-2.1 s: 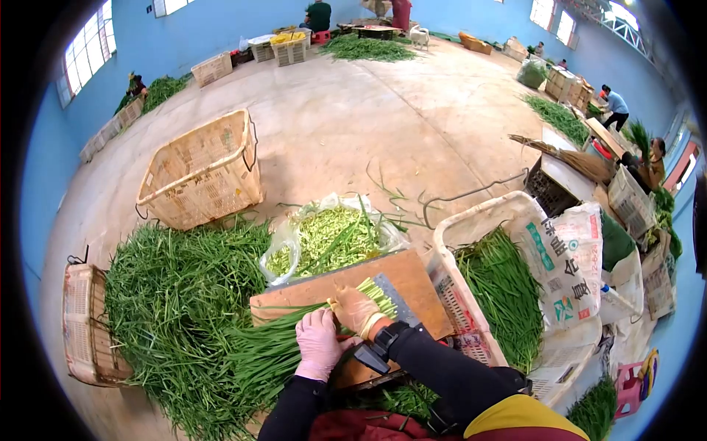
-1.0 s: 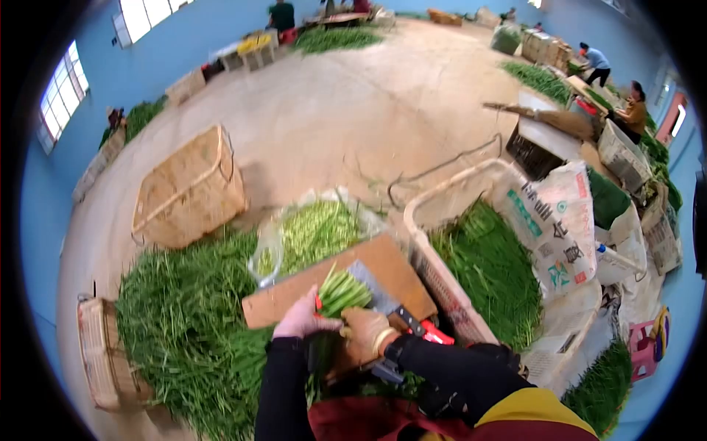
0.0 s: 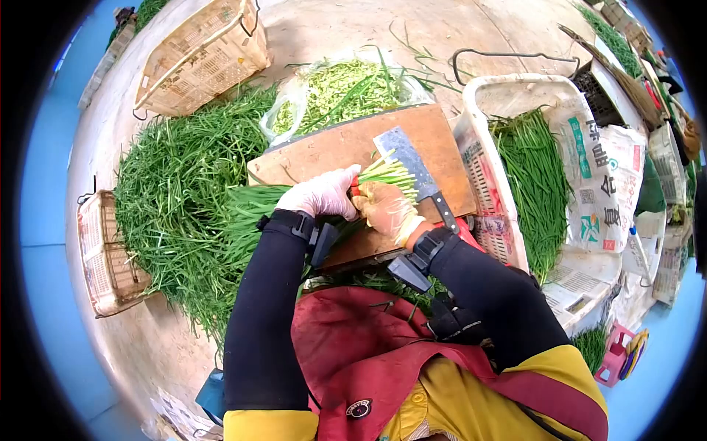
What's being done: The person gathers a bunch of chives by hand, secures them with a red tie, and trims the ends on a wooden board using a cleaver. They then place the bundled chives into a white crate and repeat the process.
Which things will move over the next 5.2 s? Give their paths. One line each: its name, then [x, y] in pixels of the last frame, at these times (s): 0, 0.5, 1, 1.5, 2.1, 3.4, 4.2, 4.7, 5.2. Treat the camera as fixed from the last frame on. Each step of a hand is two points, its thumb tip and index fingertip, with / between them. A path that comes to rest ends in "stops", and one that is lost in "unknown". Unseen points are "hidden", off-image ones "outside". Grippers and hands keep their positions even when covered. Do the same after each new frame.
bunch of green chives: [304, 207] [312, 204] [305, 202] [303, 199] [302, 204] [281, 223] [280, 231] [287, 228] [290, 231]
red tie: [355, 187] [354, 193] [339, 182] [339, 182] [336, 189] hidden [322, 197] [328, 197] hidden
cleaver with black handle: [413, 172] [413, 172] [420, 160] [401, 176] [403, 162] stops
left hand: [353, 214]/[361, 168] [368, 209]/[355, 167] [360, 201]/[335, 152] [361, 200]/[333, 145] [359, 203]/[331, 150] [342, 198]/[329, 175] [345, 226]/[321, 169] [342, 223]/[318, 169] [348, 227]/[342, 199]
right hand: [355, 196]/[354, 194] [405, 167]/[407, 158] [441, 191]/[442, 174] [418, 196]/[418, 175] [418, 197]/[418, 182] [288, 186]/[291, 182] [341, 211]/[331, 203] [350, 247]/[344, 245] [326, 203]/[323, 197]

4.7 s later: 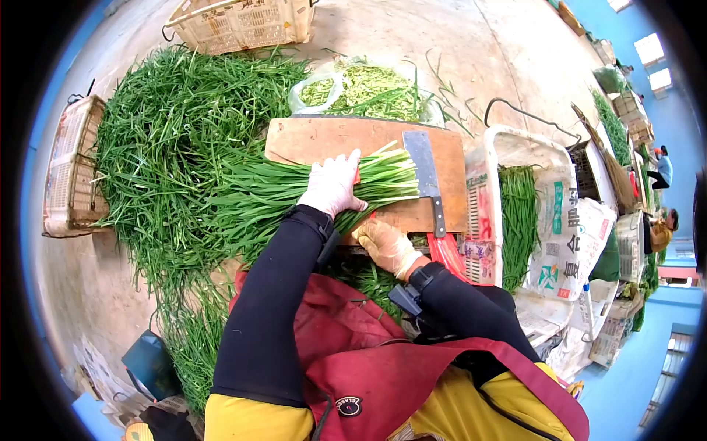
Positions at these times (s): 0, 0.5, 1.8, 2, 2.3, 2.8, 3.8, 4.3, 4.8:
red tie: [357, 176] hidden [354, 179] [359, 175] [365, 170] [362, 180] [368, 171] [370, 179] [372, 187]
left hand: [361, 204]/[355, 148] [370, 209]/[368, 183] [363, 194]/[357, 176] [364, 197]/[358, 176] [367, 193]/[360, 161] [364, 188]/[362, 159] [367, 162]/[365, 162] [377, 167]/[373, 164] [363, 177]/[370, 161]
right hand: [363, 229]/[357, 225] [359, 180]/[358, 174] [357, 186]/[358, 177] [359, 177]/[358, 175] [362, 174]/[363, 171] [369, 187]/[369, 183] [370, 171]/[369, 173] [368, 192]/[363, 187] [368, 194]/[365, 192]

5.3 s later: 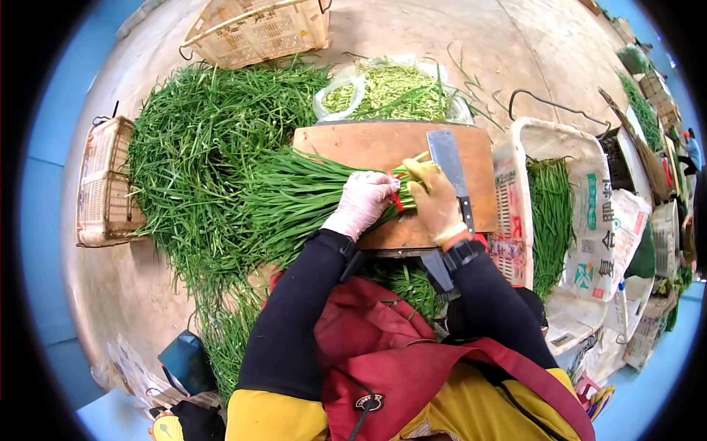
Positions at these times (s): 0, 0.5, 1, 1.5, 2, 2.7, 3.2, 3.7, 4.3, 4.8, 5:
bunch of green chives: [329, 196] [338, 191] [332, 193] [335, 197] [338, 193] [365, 196] [357, 195] [358, 192] [359, 193] [346, 213] [321, 211]
red tie: [397, 200] [398, 197] [397, 176] [400, 197] [390, 180] hidden hidden hidden hidden [363, 190] [331, 187]
cleaver with black handle: [450, 169] [450, 169] [450, 169] [450, 169] [450, 169] [454, 169] [470, 182] [456, 189] [432, 170] [451, 207] [447, 190]
left hand: [391, 193]/[396, 187] [392, 190]/[397, 184] [398, 168]/[392, 167] [385, 192]/[398, 190] [386, 165]/[383, 155] [432, 219]/[432, 154] [434, 196]/[419, 164] [433, 195]/[418, 167] [429, 194]/[413, 167] [364, 216]/[345, 161] [333, 207]/[318, 176]
right hand: [411, 181]/[406, 168] [394, 164]/[398, 162] [397, 188]/[400, 187] [406, 175]/[408, 170] [390, 206]/[391, 201] [467, 199]/[473, 173] [481, 217]/[482, 199] [469, 222]/[471, 216] [445, 200]/[446, 199] [486, 212]/[483, 207] [484, 187]/[483, 183]

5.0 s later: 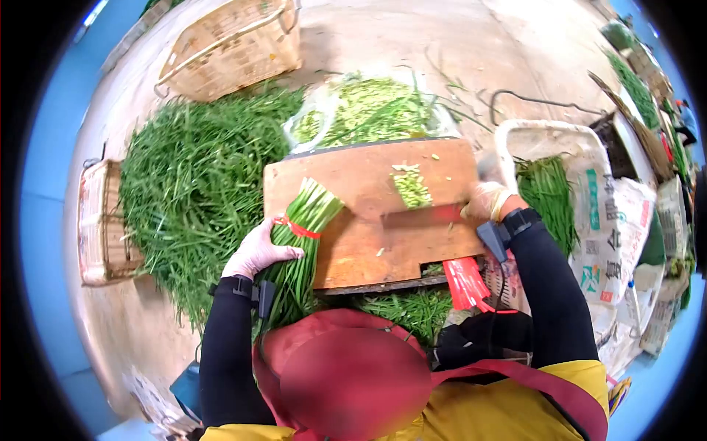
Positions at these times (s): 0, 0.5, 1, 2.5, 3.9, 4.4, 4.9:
bunch of green chives: [293, 256] [190, 279] [166, 366] [552, 433] hidden hidden hidden
red tie: [299, 229] [164, 262] [149, 359] outside hidden hidden hidden
cleaver with black handle: [428, 216] [397, 189] [405, 207] stops
left hand: [302, 252]/[287, 218] [179, 272]/[161, 262] [169, 384]/[129, 343] [449, 367]/[450, 341] [409, 334]/[408, 317] unknown
right hand: [467, 210]/[467, 203] [408, 215]/[410, 202] [276, 416]/[241, 374] [549, 428]/[554, 426] [487, 169]/[504, 164] unknown

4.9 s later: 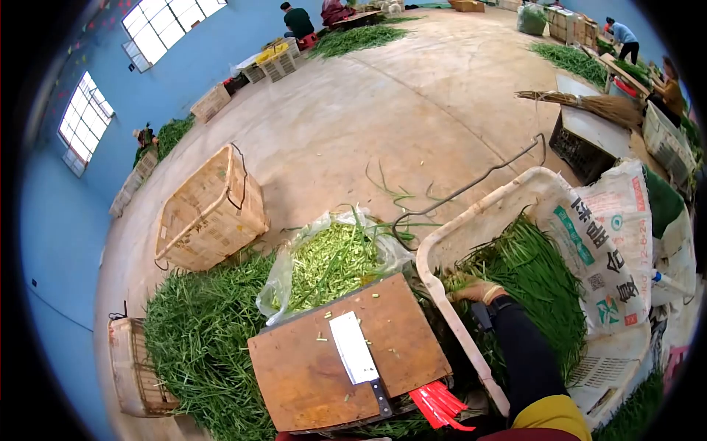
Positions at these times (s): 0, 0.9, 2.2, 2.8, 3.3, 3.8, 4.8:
bunch of green chives: hidden [495, 288] [625, 278] outside outside outside outside
right hand: [447, 295]/[451, 271] [457, 303]/[458, 285] unknown

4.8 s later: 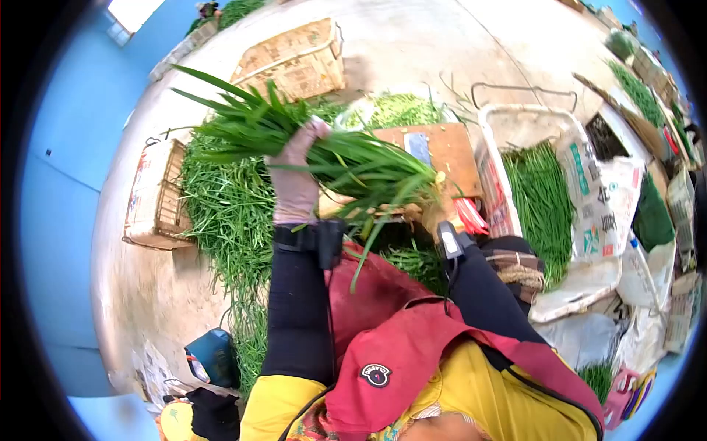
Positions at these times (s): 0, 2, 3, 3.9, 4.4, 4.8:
bunch of green chives: [326, 154] [268, 157] [234, 217] [362, 137] [306, 163] [238, 166]
left hand: [312, 123]/[324, 123] [277, 158]/[276, 153] [249, 203]/[249, 196] [382, 128]/[381, 119] [301, 22]/[303, 28] [142, 46]/[152, 44]
right hand: [443, 178]/[426, 179] [402, 141]/[399, 143] [233, 295]/[214, 273] [447, 215]/[459, 126] [400, 279]/[373, 225] [413, 228]/[409, 226]

